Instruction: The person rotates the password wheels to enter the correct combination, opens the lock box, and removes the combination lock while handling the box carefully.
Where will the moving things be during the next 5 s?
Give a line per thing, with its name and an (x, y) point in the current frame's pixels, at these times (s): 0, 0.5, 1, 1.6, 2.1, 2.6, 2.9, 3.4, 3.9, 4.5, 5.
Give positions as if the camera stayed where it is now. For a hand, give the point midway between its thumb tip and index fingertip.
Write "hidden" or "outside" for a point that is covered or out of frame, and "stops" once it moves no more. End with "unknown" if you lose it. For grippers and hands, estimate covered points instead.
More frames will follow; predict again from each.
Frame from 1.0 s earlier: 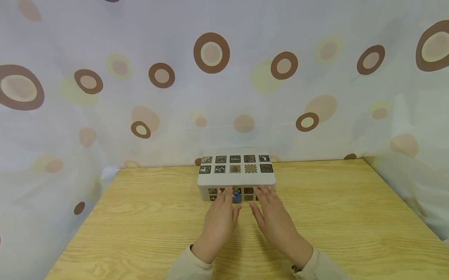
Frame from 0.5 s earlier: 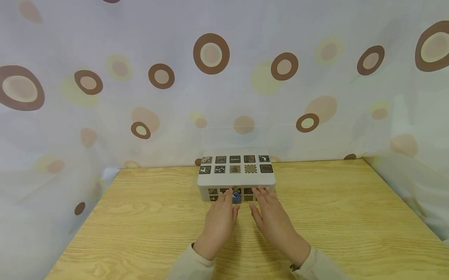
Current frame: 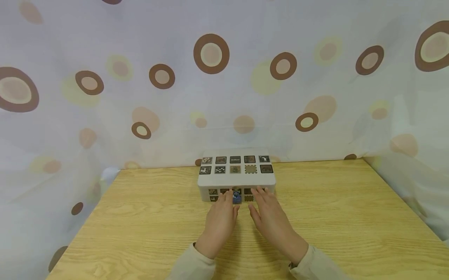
right hand: (255, 196) (253, 196) (251, 197) (247, 195) (245, 196) (245, 198) (244, 199) (244, 200) (245, 199) stops

